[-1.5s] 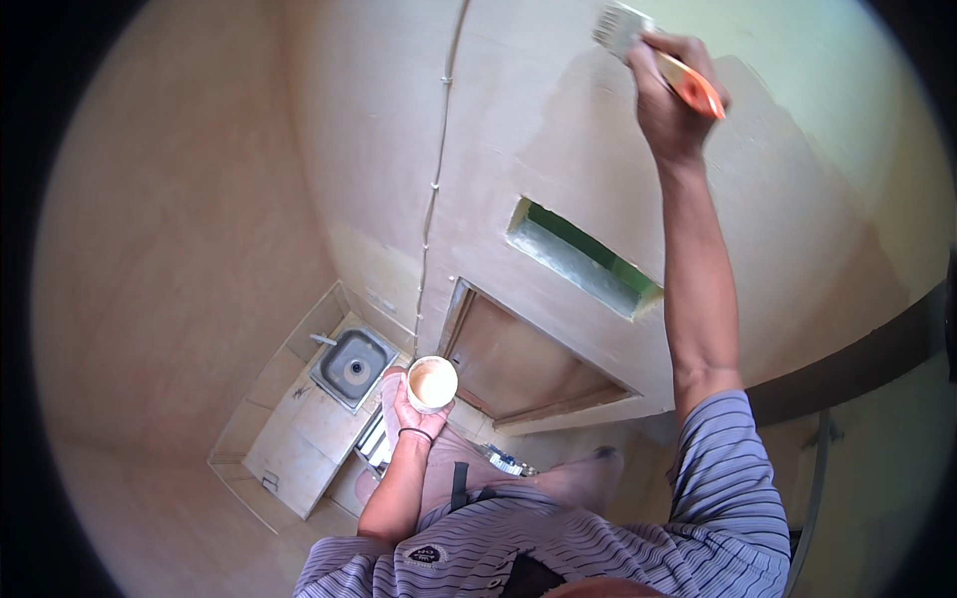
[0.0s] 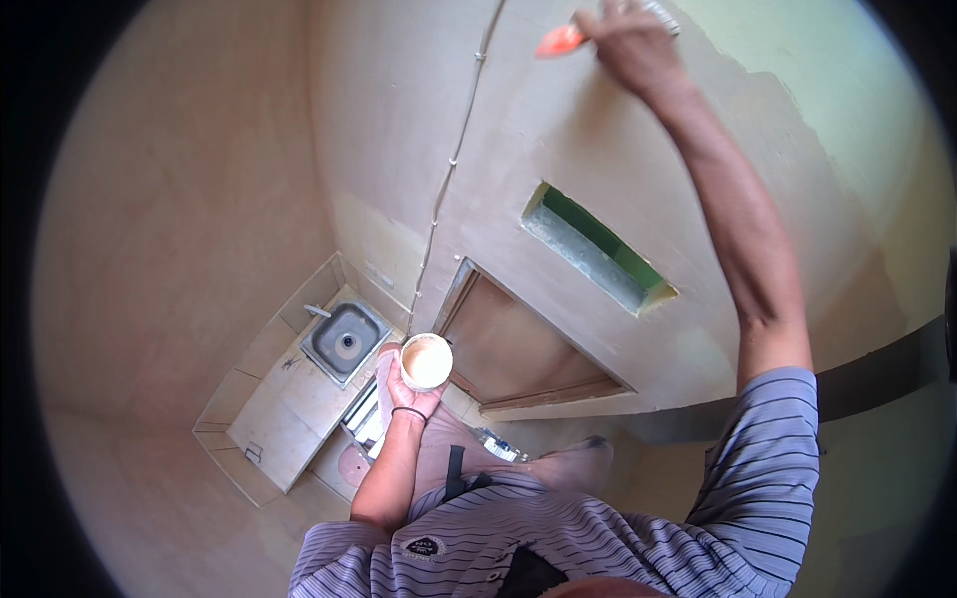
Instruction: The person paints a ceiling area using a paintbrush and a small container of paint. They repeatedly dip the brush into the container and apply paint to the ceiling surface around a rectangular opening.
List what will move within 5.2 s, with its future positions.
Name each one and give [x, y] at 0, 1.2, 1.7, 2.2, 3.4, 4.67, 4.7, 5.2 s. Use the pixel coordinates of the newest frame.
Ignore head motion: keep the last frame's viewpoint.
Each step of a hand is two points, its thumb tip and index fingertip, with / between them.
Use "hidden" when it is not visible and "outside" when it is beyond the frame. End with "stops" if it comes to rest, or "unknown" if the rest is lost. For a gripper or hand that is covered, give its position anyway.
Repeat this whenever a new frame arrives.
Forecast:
paintbrush with orange-tipped handle: [610, 27] [562, 74] [518, 181] [574, 103] [657, 321] [566, 430] [565, 431] [560, 422]
small white paint container: [425, 362] [425, 361] [422, 361] [423, 362] [424, 361] [525, 398] [525, 398] [503, 381]
left hand: [396, 351]/[416, 341] [391, 352]/[411, 342] [388, 353]/[408, 342] [390, 354]/[409, 345] [396, 353]/[423, 344] [506, 373]/[530, 378] [504, 374]/[528, 379] [474, 361]/[501, 361]
right hand: [604, 28]/[602, 24] [565, 72]/[558, 67] [521, 184]/[517, 182] [577, 93]/[575, 91] [662, 313]/[667, 312] [582, 431]/[572, 427] [582, 430]/[571, 426] [568, 420]/[567, 417]

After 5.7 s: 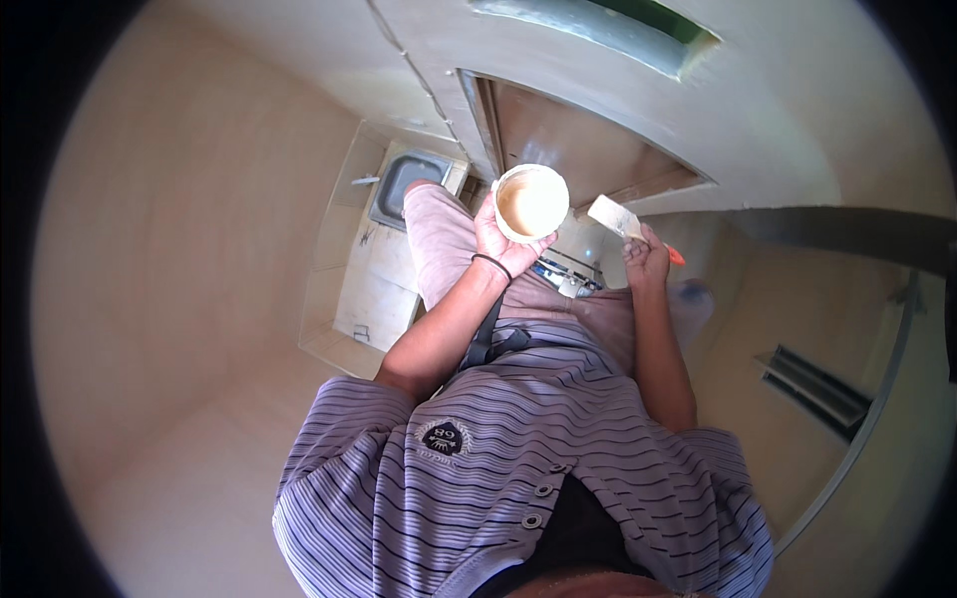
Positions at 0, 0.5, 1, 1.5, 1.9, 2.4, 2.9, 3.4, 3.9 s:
paintbrush with orange-tipped handle: [632, 229] [636, 235] [635, 222] [718, 263] [634, 265] [590, 229] [631, 236] [628, 236] [612, 260]
small white paint container: [529, 203] [531, 207] [507, 199] [554, 217] [553, 222] [554, 227] [556, 219] [553, 217] [542, 221]
left hand: [491, 185]/[529, 180] [499, 188]/[532, 185] [483, 190]/[519, 183] [510, 187]/[545, 185] [506, 190]/[547, 188] [516, 193]/[552, 190] [511, 188]/[553, 187] stops
right hand: [644, 226]/[640, 225] [648, 237]/[647, 233] [647, 222]/[644, 217] [725, 272]/[741, 268] [622, 263]/[639, 255] [574, 228]/[592, 230] [633, 226]/[643, 226] [680, 253]/[669, 244] [649, 308]/[639, 290]

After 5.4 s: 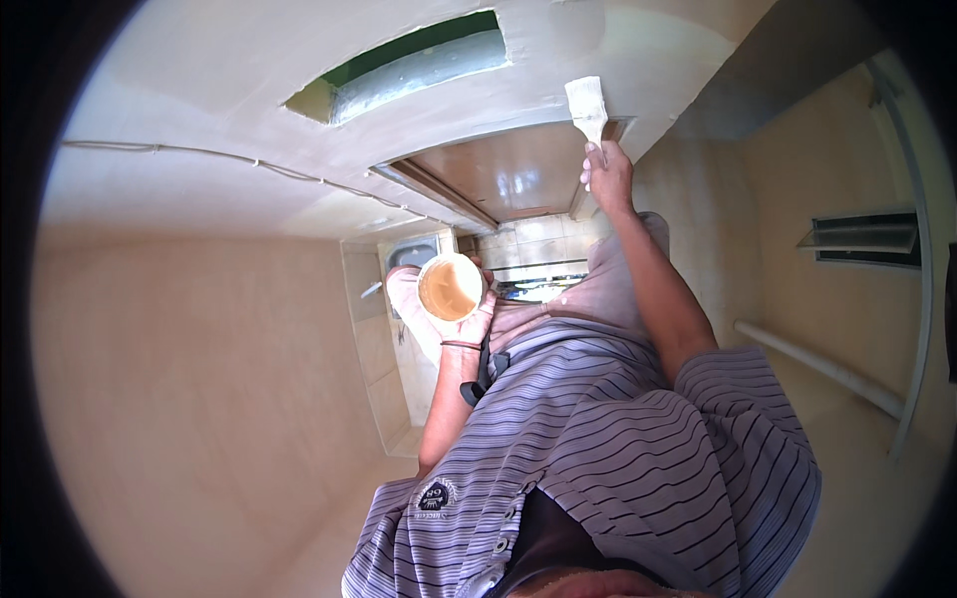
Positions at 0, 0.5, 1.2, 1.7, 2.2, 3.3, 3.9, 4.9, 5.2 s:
paintbrush with orange-tipped handle: [594, 127] [593, 47] [596, 105] [725, 101] [597, 88] [547, 117] [638, 71] [732, 73] [626, 81]
right hand: [592, 144]/[585, 157] [584, 69]/[601, 62] [603, 124]/[612, 118] [718, 110]/[727, 103] [595, 106]/[606, 85] [546, 139]/[554, 118] [633, 92]/[648, 79] [705, 94]/[736, 81] [618, 117]/[628, 90]

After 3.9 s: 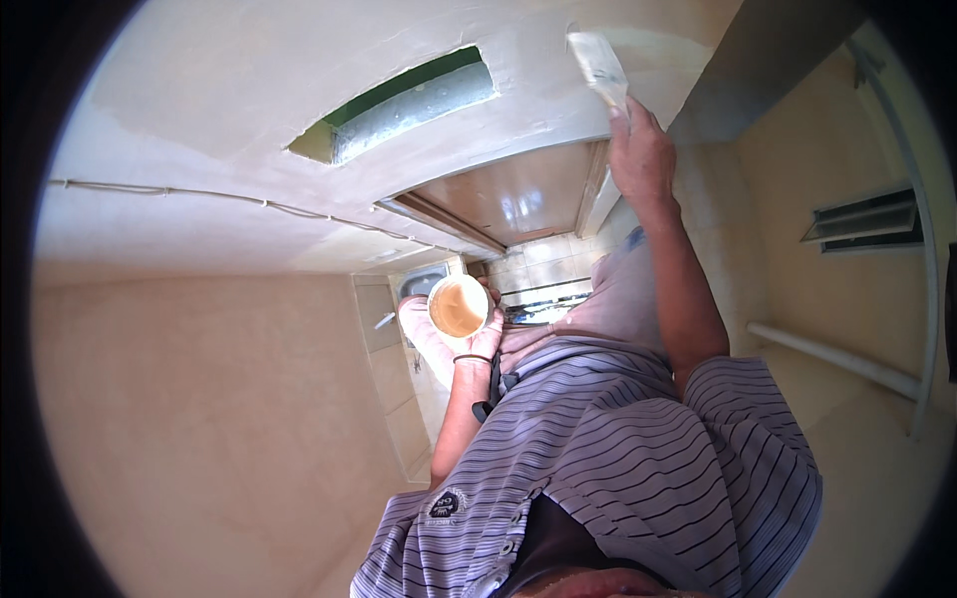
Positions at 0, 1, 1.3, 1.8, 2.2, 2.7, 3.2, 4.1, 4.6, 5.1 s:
paintbrush with orange-tipped handle: [615, 91] [707, 78] [607, 100] [673, 54] [644, 57] [622, 121] [620, 46] [572, 99] [555, 40] [569, 117]
right hand: [612, 113]/[625, 97] [683, 103]/[712, 84] [603, 136]/[611, 108] [677, 72]/[678, 54] [636, 76]/[651, 75] [618, 133]/[628, 140] [612, 61]/[620, 67] [568, 111]/[579, 121] [547, 58]/[562, 67] [569, 136]/[572, 146]

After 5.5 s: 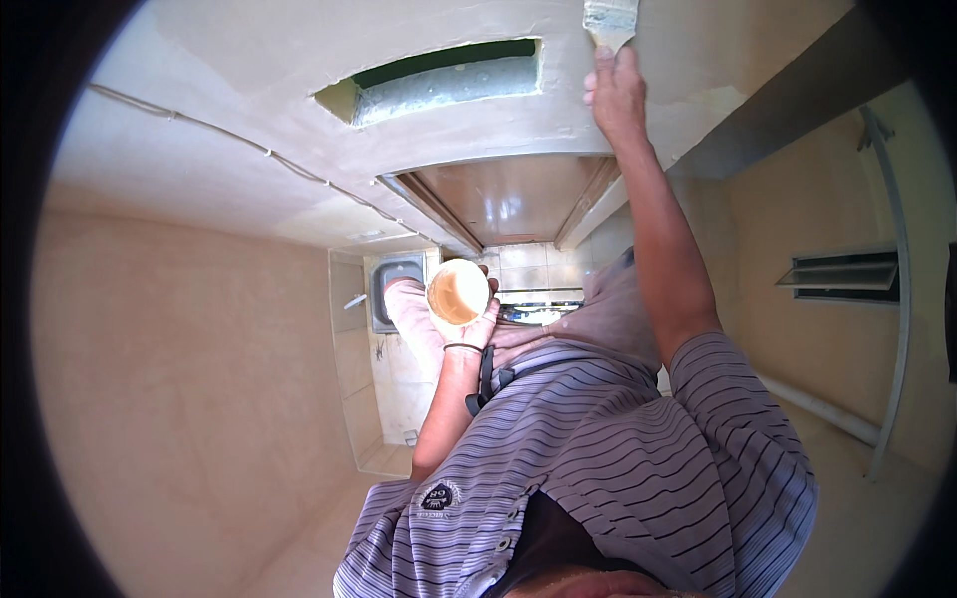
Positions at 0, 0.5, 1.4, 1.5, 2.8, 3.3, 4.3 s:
paintbrush with orange-tipped handle: [610, 37] [575, 127] [555, 119] [555, 120] [570, 106] [681, 143] [728, 150]
right hand: [604, 57]/[606, 65] [569, 138]/[579, 148] [557, 131]/[556, 145] [557, 137]/[554, 152] [568, 126]/[575, 130] [670, 155]/[674, 163] [726, 160]/[721, 167]

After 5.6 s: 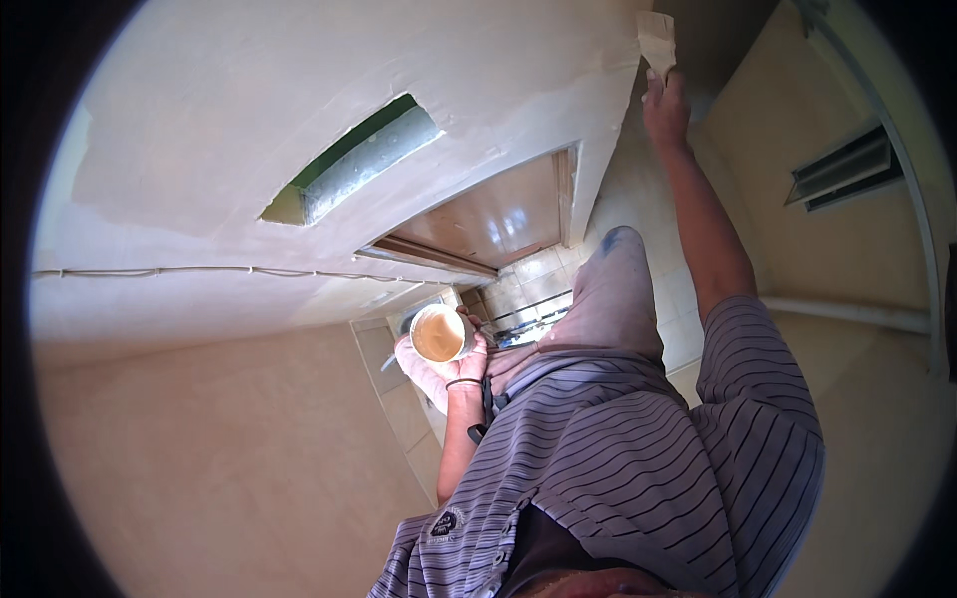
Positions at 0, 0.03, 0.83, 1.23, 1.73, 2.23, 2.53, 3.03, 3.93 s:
paintbrush with orange-tipped handle: [661, 60] [661, 60] [660, 73] [652, 102] [653, 104] [676, 61] [699, 48] [665, 52] [675, 66]
right hand: [647, 79]/[659, 85] [646, 75]/[660, 81] [656, 90]/[660, 90] [653, 113]/[660, 116] [657, 115]/[660, 122] [692, 66]/[690, 63] [716, 56]/[720, 54] [686, 64]/[688, 53] [691, 73]/[695, 63]

